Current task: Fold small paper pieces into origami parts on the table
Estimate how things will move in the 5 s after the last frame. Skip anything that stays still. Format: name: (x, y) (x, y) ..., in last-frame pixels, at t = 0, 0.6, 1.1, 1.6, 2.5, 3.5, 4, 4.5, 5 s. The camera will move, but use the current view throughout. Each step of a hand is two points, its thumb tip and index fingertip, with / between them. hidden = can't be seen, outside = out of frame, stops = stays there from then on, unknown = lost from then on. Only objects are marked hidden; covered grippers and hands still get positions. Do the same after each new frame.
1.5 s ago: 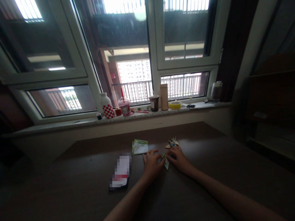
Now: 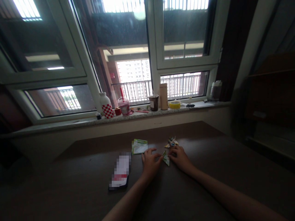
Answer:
right hand: (168, 155)/(168, 155) (168, 156)/(168, 157) (166, 158)/(168, 159) (165, 160)/(167, 161) (166, 160)/(167, 160) (165, 160)/(166, 158) (163, 163)/(166, 158) stops

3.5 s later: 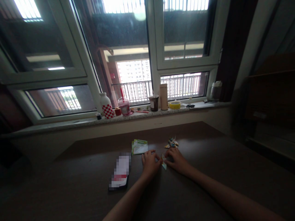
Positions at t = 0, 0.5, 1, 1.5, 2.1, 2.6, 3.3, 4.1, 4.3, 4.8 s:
right hand: (165, 161)/(166, 158) (163, 164)/(166, 159) (165, 164)/(166, 159) (164, 165)/(166, 159) (168, 173)/(165, 159) (165, 158)/(166, 159) (166, 156)/(166, 156) (165, 155)/(166, 157) (165, 157)/(165, 158) (164, 158)/(165, 159)

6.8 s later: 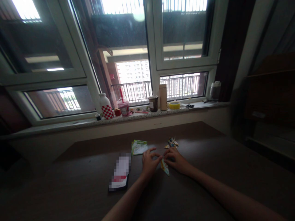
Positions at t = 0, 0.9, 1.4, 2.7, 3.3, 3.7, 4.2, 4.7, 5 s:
left hand: (161, 157)/(161, 157) (160, 156)/(161, 156) (160, 161)/(162, 159) (163, 160)/(162, 159) (161, 160)/(162, 159) (162, 161)/(162, 160) (164, 165)/(162, 160) (167, 171)/(163, 161) (166, 171)/(162, 161)

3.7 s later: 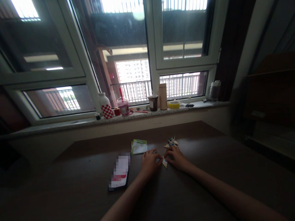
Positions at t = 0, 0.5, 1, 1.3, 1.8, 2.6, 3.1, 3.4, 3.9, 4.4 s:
left hand: (162, 160)/(162, 159) (164, 164)/(162, 159) (167, 170)/(163, 160) (166, 170)/(162, 160) (162, 162)/(162, 160) (163, 158)/(162, 159) (161, 159)/(162, 159) (161, 160)/(162, 159) (162, 162)/(162, 160) (166, 169)/(162, 160)
right hand: (166, 160)/(164, 158) (166, 162)/(164, 158) (166, 162)/(164, 158) (167, 164)/(164, 158) (166, 169)/(164, 159) (165, 158)/(165, 156) (167, 158)/(164, 158) (167, 159)/(164, 158) (167, 162)/(164, 158) (167, 164)/(164, 158)

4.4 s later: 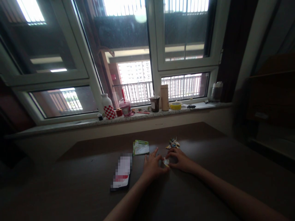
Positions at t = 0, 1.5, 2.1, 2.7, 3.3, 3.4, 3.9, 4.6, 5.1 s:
left hand: (168, 170)/(164, 161) (163, 164)/(162, 159) (161, 160)/(161, 156) (162, 160)/(163, 158) (163, 162)/(164, 160) (163, 162)/(164, 160) (163, 159)/(162, 160) (163, 162)/(163, 159) (164, 162)/(163, 160)
right hand: (169, 165)/(166, 159) (167, 165)/(165, 158) (169, 158)/(171, 160) (169, 160)/(169, 162) (167, 163)/(165, 160) (167, 163)/(165, 160) (168, 163)/(166, 160) (168, 163)/(165, 159) (168, 159)/(168, 160)

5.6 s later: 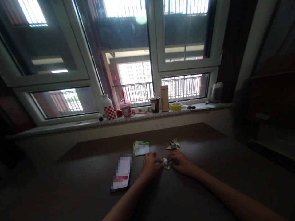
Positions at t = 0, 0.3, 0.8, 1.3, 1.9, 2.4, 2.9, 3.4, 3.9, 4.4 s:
left hand: (164, 165)/(163, 161) (164, 167)/(163, 161) (164, 163)/(163, 162) (165, 164)/(164, 161) (164, 161)/(163, 163) (162, 162)/(164, 162) (162, 159)/(163, 159) (163, 160)/(163, 159) stops
right hand: (172, 164)/(167, 164) (171, 165)/(169, 165) (169, 163)/(169, 165) (169, 161)/(169, 162) (169, 162)/(169, 161) (169, 162)/(167, 161) (167, 159)/(167, 159) stops

